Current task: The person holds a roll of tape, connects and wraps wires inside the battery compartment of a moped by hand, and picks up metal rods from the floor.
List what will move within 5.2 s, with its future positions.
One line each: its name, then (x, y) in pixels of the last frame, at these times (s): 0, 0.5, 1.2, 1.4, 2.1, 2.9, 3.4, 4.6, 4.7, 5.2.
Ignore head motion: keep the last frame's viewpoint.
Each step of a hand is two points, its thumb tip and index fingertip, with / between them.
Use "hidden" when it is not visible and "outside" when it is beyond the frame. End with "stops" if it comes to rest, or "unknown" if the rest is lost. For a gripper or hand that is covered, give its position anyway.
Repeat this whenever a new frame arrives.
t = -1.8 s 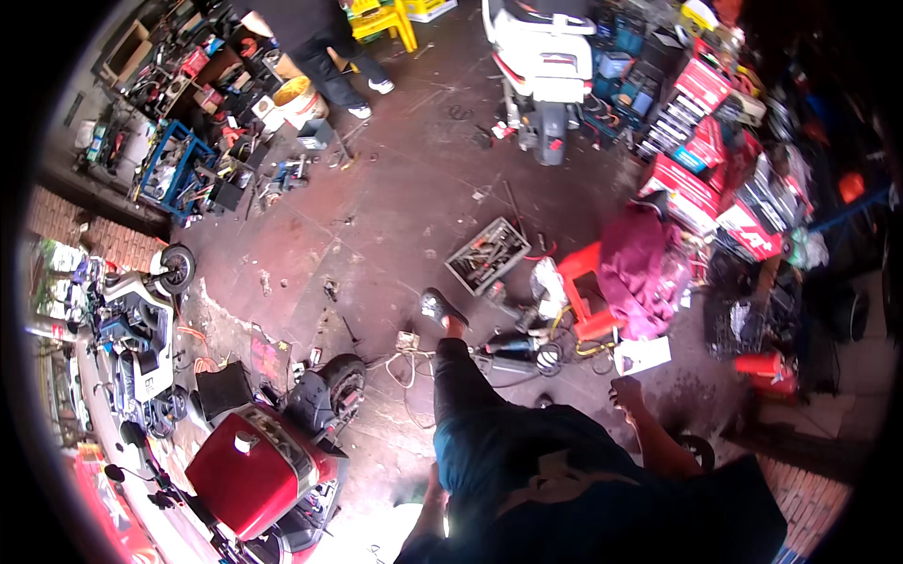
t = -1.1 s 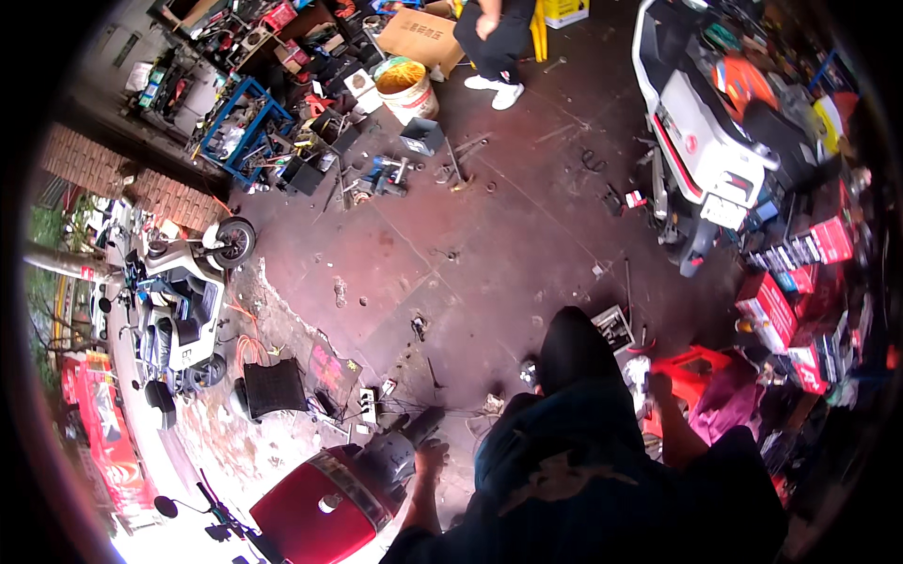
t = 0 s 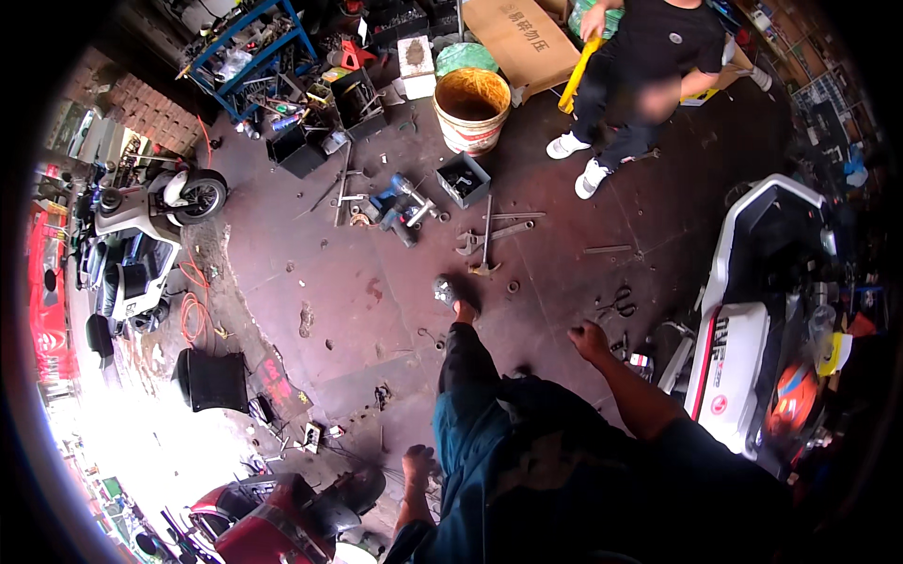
roll of black electrical tape: hidden hidden hidden (451, 176) (327, 293) (257, 403) (235, 445) (231, 484) (232, 483) (239, 489)
left hand: (429, 448)/(431, 451) (431, 343)/(425, 344) (470, 343)/(463, 343) (474, 319)/(467, 323) (343, 300)/(329, 298) (270, 395)/(260, 399) (242, 438)/(245, 443) (244, 486)/(233, 495) (246, 489)/(235, 497) (245, 490)/(247, 495)
right hand: (572, 329)/(576, 330) (513, 220)/(517, 222) (465, 187)/(465, 186) (458, 177)/(461, 177) (326, 259)/(326, 263) (238, 382)/(234, 382) (221, 436)/(221, 438) (218, 483)/(228, 481) stops

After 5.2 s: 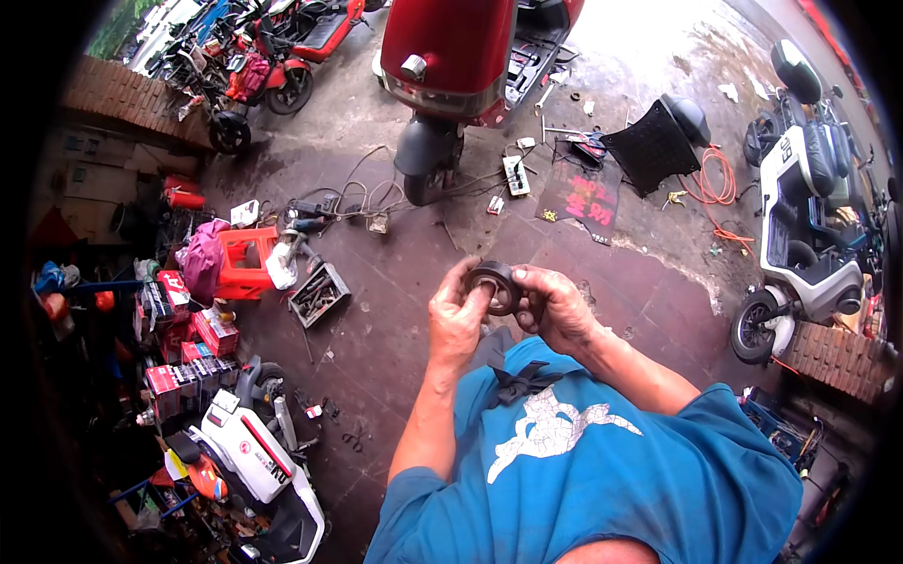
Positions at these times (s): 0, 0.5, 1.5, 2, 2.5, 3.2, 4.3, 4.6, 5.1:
roll of black electrical tape: (492, 288) (502, 292) (497, 300) (500, 301) (479, 289) (457, 309) (423, 239) (367, 240) (249, 220)
left hand: (485, 290)/(484, 265) (496, 296)/(495, 270) (486, 299)/(479, 272) (487, 298)/(487, 271) (472, 292)/(459, 280) (445, 321)/(438, 305) (445, 252)/(410, 227) (384, 249)/(369, 225) (249, 222)/(254, 218)
right hand: (523, 274)/(506, 283) (532, 295)/(516, 295) (520, 303)/(504, 300) (516, 302)/(503, 303) (525, 290)/(512, 281) (463, 325)/(465, 311) (431, 227)/(432, 236) (377, 222)/(372, 219) (256, 207)/(258, 204)

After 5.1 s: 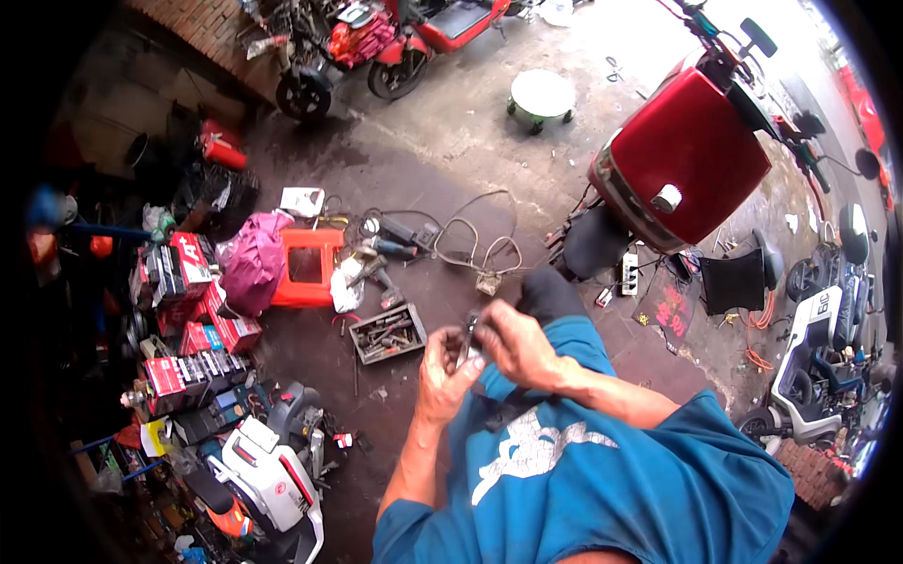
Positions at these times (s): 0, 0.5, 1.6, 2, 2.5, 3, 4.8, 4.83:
roll of black electrical tape: (467, 343) (400, 222) outside outside outside outside (740, 65) (740, 65)
left hand: (483, 359)/(463, 331) (413, 242)/(401, 192) outside outside outside outside (712, 99)/(712, 103) (711, 101)/(711, 104)
right hand: (485, 330)/(487, 325) (461, 175)/(449, 185) outside outside outside outside (713, 106)/(711, 109) (712, 107)/(711, 110)

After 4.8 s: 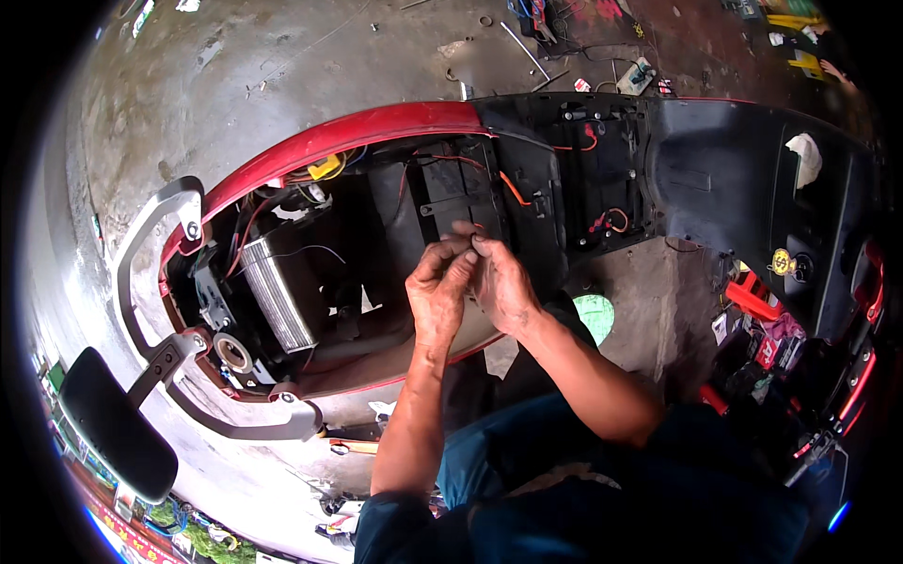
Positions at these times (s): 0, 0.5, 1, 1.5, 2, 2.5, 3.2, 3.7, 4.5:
left hand: (471, 256)/(470, 248) (450, 201)/(451, 200) (461, 173)/(462, 172) (465, 171)/(467, 167) (465, 171)/(465, 169) (477, 175)/(477, 169) (482, 177)/(485, 173) (480, 177)/(481, 175) (477, 184)/(477, 183)
right hand: (483, 239)/(458, 230) (490, 167)/(483, 155) (493, 166)/(485, 163) (500, 163)/(495, 163) (490, 162)/(486, 160) (493, 164)/(492, 160) (495, 158)/(490, 152) (491, 158)/(493, 156) (489, 169)/(490, 167)

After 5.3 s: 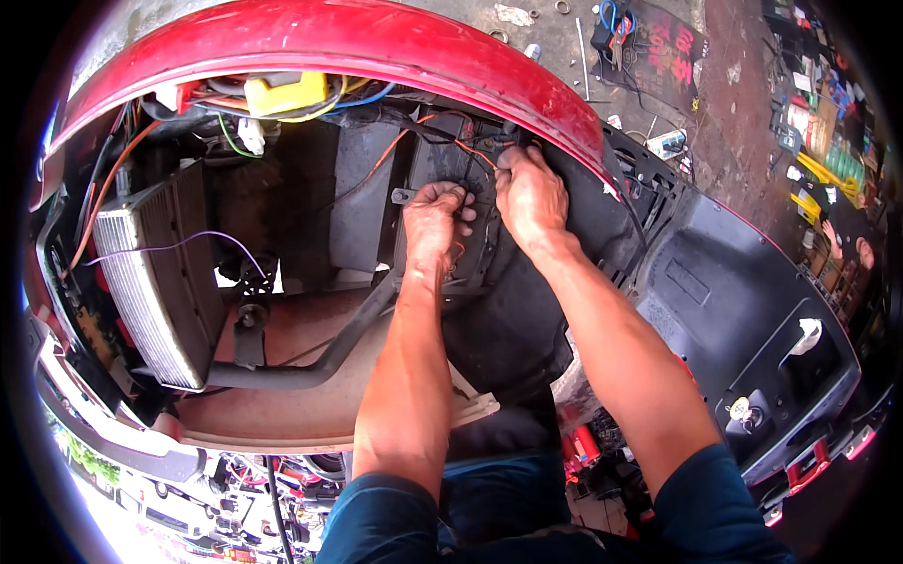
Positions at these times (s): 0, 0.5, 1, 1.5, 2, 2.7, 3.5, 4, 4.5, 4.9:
left hand: (460, 188)/(462, 189) (470, 180)/(472, 178) (475, 183)/(479, 181) (486, 184)/(489, 181) (485, 185)/(488, 182) (479, 197)/(488, 193) (493, 192)/(487, 195) (490, 184)/(486, 189) (488, 184)/(493, 184) (492, 199)/(498, 182)
right hand: (506, 180)/(505, 171) (501, 179)/(498, 162) (500, 179)/(498, 177) (501, 188)/(497, 181) (499, 180)/(497, 170) (500, 187)/(492, 181) (478, 140)/(504, 172) (486, 140)/(503, 180) (511, 183)/(500, 175) (500, 184)/(493, 174)

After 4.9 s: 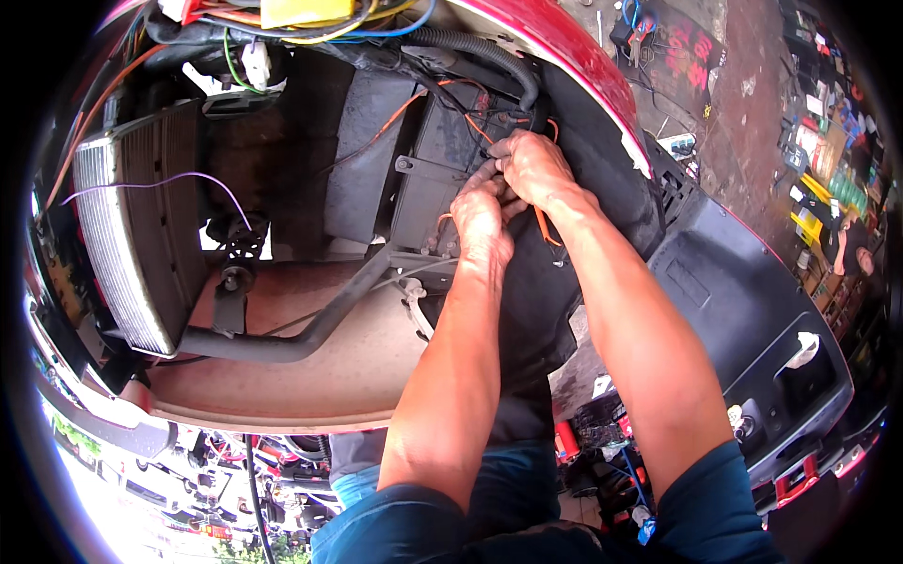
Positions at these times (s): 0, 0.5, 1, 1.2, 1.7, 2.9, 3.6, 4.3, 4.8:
left hand: (500, 178)/(507, 161) (498, 172)/(487, 154) (501, 170)/(498, 167) (489, 170)/(494, 168) (486, 177)/(497, 166) (492, 166)/(502, 159) (494, 179)/(496, 156) (492, 171)/(501, 163) (503, 158)/(501, 161)
right hand: (509, 163)/(502, 152) (505, 161)/(499, 153) (499, 150)/(502, 150) (500, 145)/(499, 155) (510, 160)/(499, 150) (507, 157)/(501, 151) (505, 163)/(503, 150) (516, 162)/(507, 154) (508, 162)/(501, 152)

